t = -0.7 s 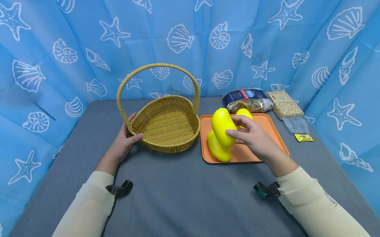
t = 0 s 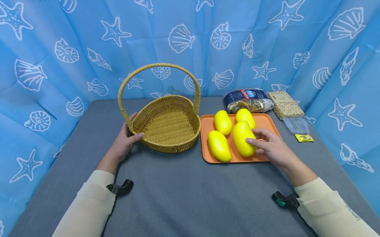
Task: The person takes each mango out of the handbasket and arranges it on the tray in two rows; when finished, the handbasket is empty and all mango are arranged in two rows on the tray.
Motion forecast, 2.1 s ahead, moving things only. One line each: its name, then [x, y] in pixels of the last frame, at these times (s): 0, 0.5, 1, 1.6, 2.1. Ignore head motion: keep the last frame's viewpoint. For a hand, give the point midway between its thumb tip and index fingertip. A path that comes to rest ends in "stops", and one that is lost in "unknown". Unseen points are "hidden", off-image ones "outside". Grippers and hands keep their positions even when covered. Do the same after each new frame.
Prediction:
right hand: [252, 134] [252, 138] [250, 140] [252, 140] [252, 145]

